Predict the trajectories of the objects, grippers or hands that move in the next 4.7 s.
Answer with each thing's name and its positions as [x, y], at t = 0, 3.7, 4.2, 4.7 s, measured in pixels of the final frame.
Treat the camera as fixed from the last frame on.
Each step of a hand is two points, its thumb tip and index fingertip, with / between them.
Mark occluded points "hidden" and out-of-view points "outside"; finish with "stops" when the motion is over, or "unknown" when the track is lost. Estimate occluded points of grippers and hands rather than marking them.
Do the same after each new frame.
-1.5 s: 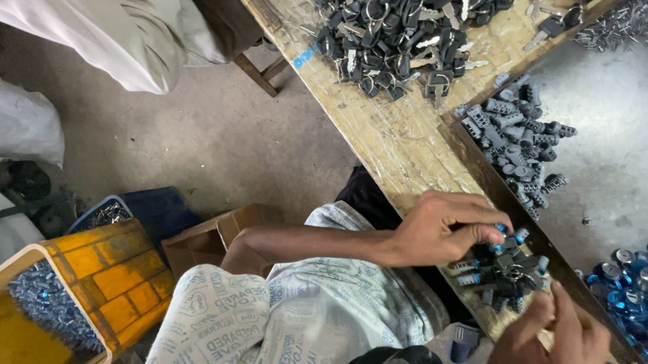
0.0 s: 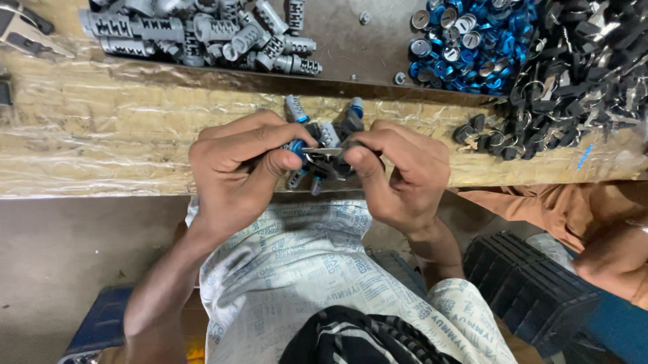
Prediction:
bunch of black keys with lock cylinders: [326, 160] [316, 138] stops
left hand: [301, 154]/[301, 140] [256, 113]/[261, 108] [250, 133]/[262, 139] [244, 115]/[248, 112]

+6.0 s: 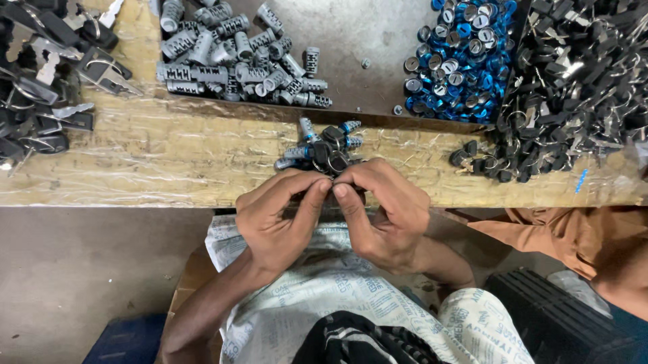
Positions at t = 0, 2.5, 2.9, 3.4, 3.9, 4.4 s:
tiny metal lock shutter: [332, 182] hidden [322, 181] [320, 188] hidden hidden
left hand: [323, 181]/[321, 176] [256, 147]/[263, 152] [313, 180]/[323, 183] [311, 185]/[318, 183] [285, 165]/[293, 165] [267, 158]/[276, 162]

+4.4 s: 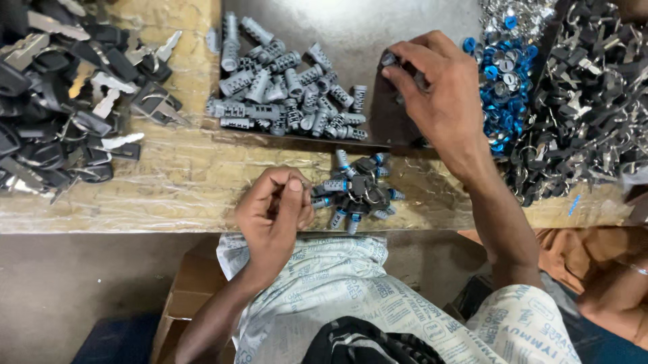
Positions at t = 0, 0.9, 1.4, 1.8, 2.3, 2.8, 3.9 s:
gray slotted lock cylinder: [389, 60] [356, 220] [361, 225] [296, 195] [299, 186] [348, 246] [289, 213]
round blue lock cap: hidden hidden hidden hidden hidden [361, 243] [292, 211]
left hand: [296, 181]/[304, 185] [339, 215]/[337, 218] [360, 236]/[351, 218] [289, 189]/[287, 185] [290, 181]/[292, 170] [336, 246]/[343, 238] [293, 215]/[294, 203]
right hand: [386, 73]/[394, 49] [357, 224]/[371, 208] [361, 227]/[377, 218] [453, 87]/[459, 79] [442, 54]/[447, 32] [364, 248]/[373, 235] [367, 218]/[359, 204]

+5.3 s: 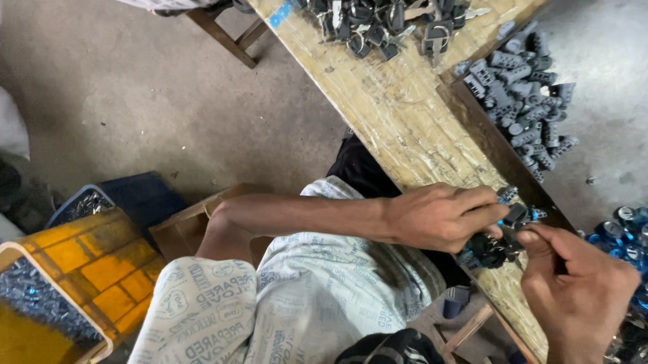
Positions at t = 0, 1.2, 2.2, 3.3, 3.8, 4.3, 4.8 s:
left hand: [489, 233]/[500, 213] [495, 212]/[510, 203] [503, 222]/[515, 213] [505, 238]/[519, 217] stops
right hand: [533, 232]/[536, 232] [499, 257]/[520, 238] [528, 275]/[535, 262] [557, 273]/[555, 272] [559, 273]/[556, 275] stops

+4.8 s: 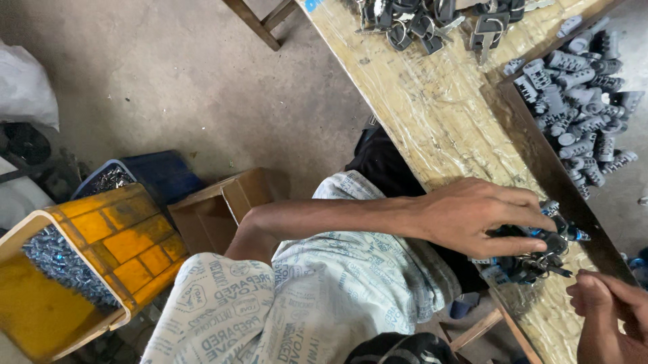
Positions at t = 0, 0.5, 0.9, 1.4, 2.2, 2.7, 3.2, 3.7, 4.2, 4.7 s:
bunch of black keys with lock cylinders: [533, 253] [533, 253] [545, 258] [544, 244] [545, 245] [548, 241] [551, 238] [561, 241] [560, 251] [560, 251]
left hand: [534, 253]/[551, 232] [537, 251]/[563, 231] [531, 258]/[557, 238] [528, 245]/[545, 223] [528, 247]/[553, 224] [530, 246]/[552, 219] [532, 245]/[552, 216] [541, 204]/[541, 197] [550, 199]/[534, 201] [551, 209]/[538, 211]
right hand: [590, 287]/[585, 289] [586, 291]/[583, 293] [606, 293]/[595, 291] [586, 274]/[590, 262] [568, 277]/[567, 243] [588, 265]/[585, 262] [606, 271]/[597, 267] [628, 284]/[627, 274] [615, 309]/[616, 301] [629, 301]/[636, 292]

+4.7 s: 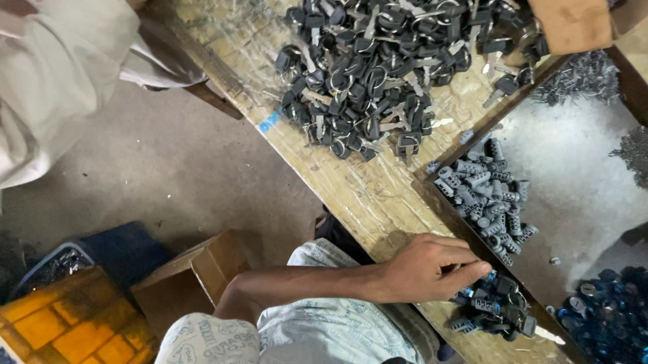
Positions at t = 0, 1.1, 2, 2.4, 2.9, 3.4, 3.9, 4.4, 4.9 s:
tiny metal lock shutter: hidden hidden hidden hidden hidden hidden hidden [473, 328] [475, 341]
left hand: [485, 272]/[477, 271] [508, 302]/[503, 282] [506, 304]/[504, 287] [485, 303]/[488, 305] [458, 261]/[456, 262] [453, 276]/[449, 275] [451, 277]/[448, 276] [469, 317]/[469, 320] [472, 330]/[472, 331]
right hand: [576, 330]/[579, 321] [539, 312]/[553, 291] [514, 298]/[521, 273] [498, 306]/[519, 298] [641, 237]/[638, 231] unknown

